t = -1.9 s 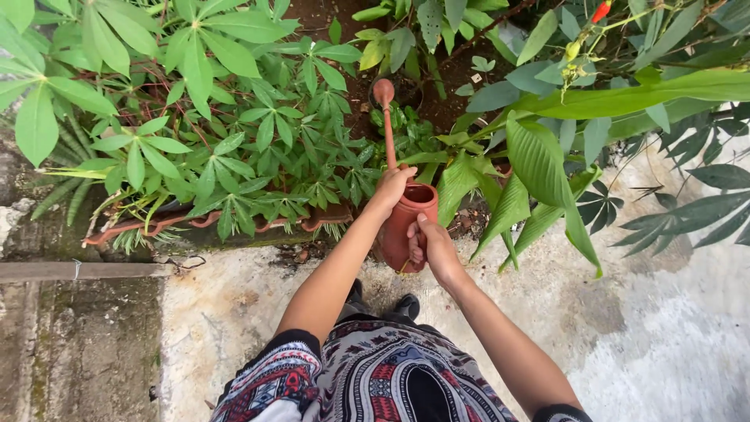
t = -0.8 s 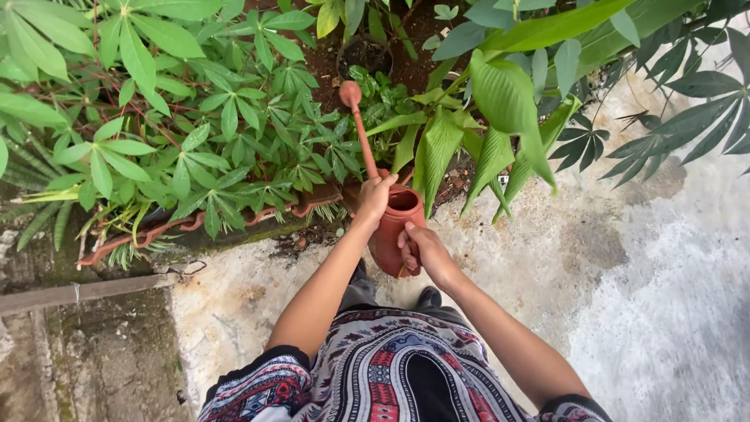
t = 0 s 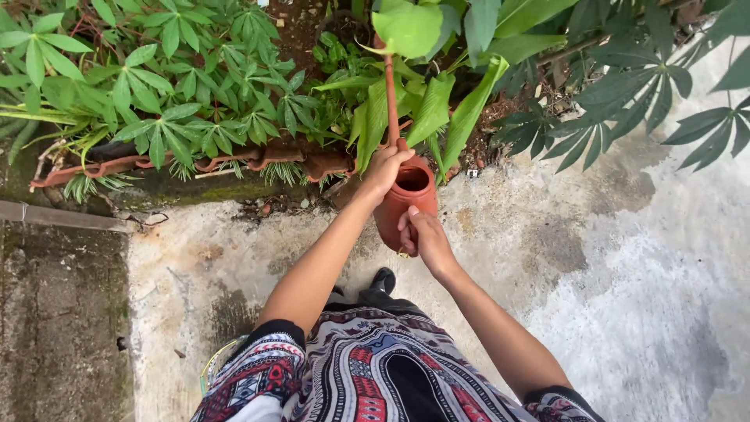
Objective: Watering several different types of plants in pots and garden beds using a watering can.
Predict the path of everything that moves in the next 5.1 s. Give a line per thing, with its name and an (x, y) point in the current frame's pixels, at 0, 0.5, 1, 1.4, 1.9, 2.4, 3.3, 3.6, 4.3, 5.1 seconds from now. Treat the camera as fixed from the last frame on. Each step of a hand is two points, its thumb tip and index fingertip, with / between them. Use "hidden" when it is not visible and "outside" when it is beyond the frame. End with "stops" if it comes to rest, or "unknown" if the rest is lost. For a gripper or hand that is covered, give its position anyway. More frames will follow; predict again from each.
terracotta-red watering can: (407, 197) (391, 207) (398, 200) (410, 207) (422, 196) (429, 200) (430, 189) (429, 186) (434, 189) (432, 199)
left hand: (415, 152)/(413, 158) (395, 172)/(386, 163) (403, 188)/(399, 160) (419, 200)/(418, 169) (431, 195)/(429, 163) (438, 199)/(441, 166) (440, 189)/(443, 153) (438, 186)/(439, 151) (442, 186)/(438, 151) (441, 197)/(434, 161)
right hand: (414, 208)/(400, 228) (405, 226)/(392, 248) (393, 246)/(380, 266) (395, 253)/(380, 267) (405, 245)/(390, 257) (410, 244)/(394, 254) (415, 235)/(397, 247) (416, 233)/(401, 247) (424, 235)/(410, 251) (427, 248)/(413, 262)

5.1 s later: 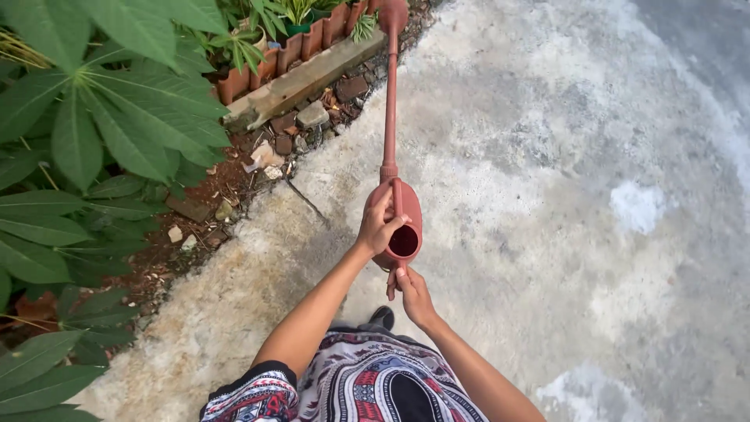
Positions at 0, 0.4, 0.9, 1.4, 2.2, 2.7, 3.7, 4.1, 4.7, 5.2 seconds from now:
terracotta-red watering can: (397, 220) (393, 222) (384, 226) (336, 242) (189, 328) (163, 375) (148, 373) (143, 372) (139, 377) (140, 370)
left hand: (406, 218)/(395, 184) (401, 219)/(387, 186) (392, 224)/(378, 193) (343, 240)/(330, 207) (196, 316)/(182, 284) (171, 332)/(169, 318) (144, 323)/(156, 325) (142, 320)/(153, 321) (122, 326)/(141, 326) (128, 321)/(147, 313)
right hand: (398, 269)/(386, 285) (399, 271)/(388, 287) (388, 275)/(377, 292) (339, 292)/(329, 309) (198, 382)/(193, 406) (170, 401)/outside (148, 383)/(144, 410) (136, 386)/(130, 416) (130, 392)/(125, 420) (125, 397)/outside

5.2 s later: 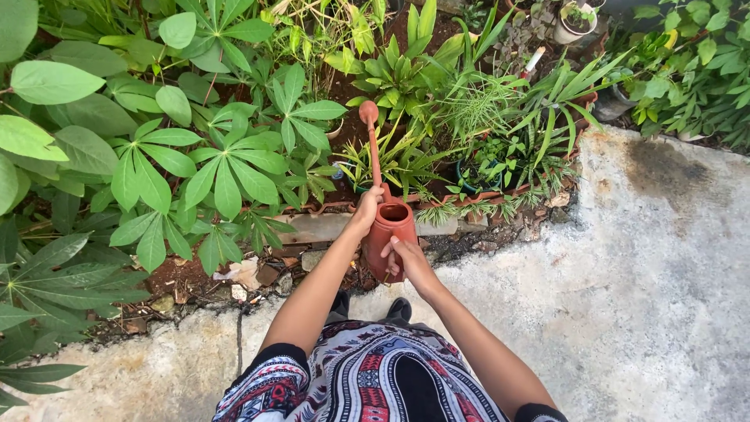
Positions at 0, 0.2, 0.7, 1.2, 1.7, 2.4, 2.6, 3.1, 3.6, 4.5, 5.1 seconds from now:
terracotta-red watering can: (389, 227) (389, 226) (407, 227) (398, 218) (394, 223) (414, 214) (414, 215) (409, 208) (416, 201) (408, 196) (419, 196)
left hand: (384, 189)/(387, 192) (377, 177)/(384, 181) (406, 188)/(406, 190) (400, 183)/(398, 182) (392, 190)/(389, 192) (427, 179)/(418, 177) (426, 181)/(416, 178) (408, 173)/(403, 180) (424, 164)/(410, 165) (407, 158)/(392, 161) (424, 158)/(421, 162)
right hand: (395, 237)/(382, 255) (396, 236)/(384, 252) (410, 237)/(396, 252) (407, 229)/(393, 245) (408, 232)/(396, 249) (420, 225)/(402, 239) (420, 228)/(405, 241) (424, 216)/(411, 231) (429, 210)/(415, 225) (424, 205)/(412, 220) (423, 208)/(411, 223)

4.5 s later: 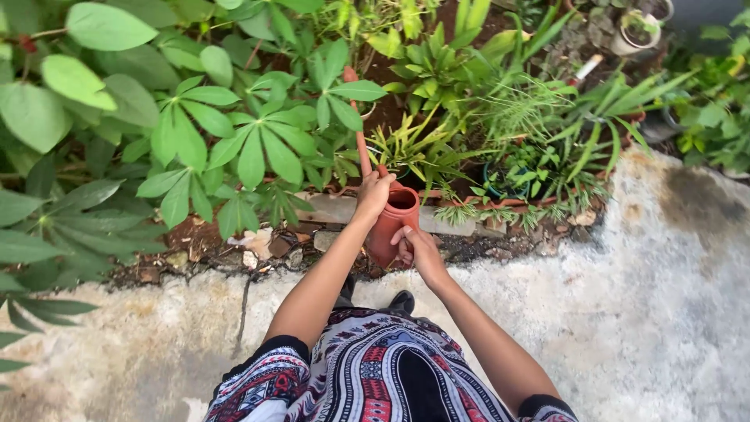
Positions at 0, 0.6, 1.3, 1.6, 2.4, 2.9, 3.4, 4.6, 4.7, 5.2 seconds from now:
terracotta-red watering can: (394, 215) (405, 216) (405, 217) (403, 216) (416, 222) (407, 220) (411, 225) (404, 228) (405, 228) (418, 234)
left hand: (398, 175)/(383, 173) (415, 177)/(412, 179) (410, 180)/(400, 180) (409, 179)/(392, 179) (431, 186)/(428, 190) (415, 182)/(405, 185) (423, 187)/(415, 187) (409, 192)/(400, 194) (409, 191)/(399, 193) (433, 197)/(428, 201)
right hand: (407, 228)/(393, 242) (406, 231)/(392, 245) (418, 229)/(404, 244) (418, 228)/(405, 244) (413, 234)/(398, 247) (420, 234)/(406, 247) (416, 239)/(401, 252) (421, 240)/(404, 254) stops

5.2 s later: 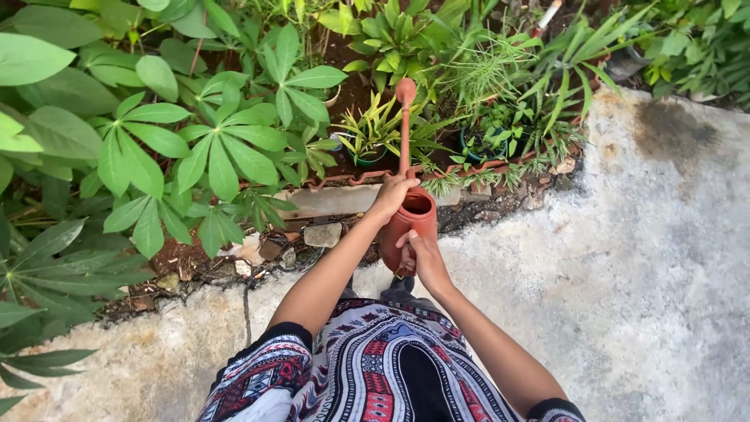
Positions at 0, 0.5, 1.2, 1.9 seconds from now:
left hand: (421, 181)/(417, 184) (413, 175)/(404, 175) (401, 181)/(395, 183) (438, 188)/(428, 195)
right hand: (413, 232)/(398, 246) (413, 228)/(397, 242) (414, 233)/(399, 247) (437, 236)/(418, 245)

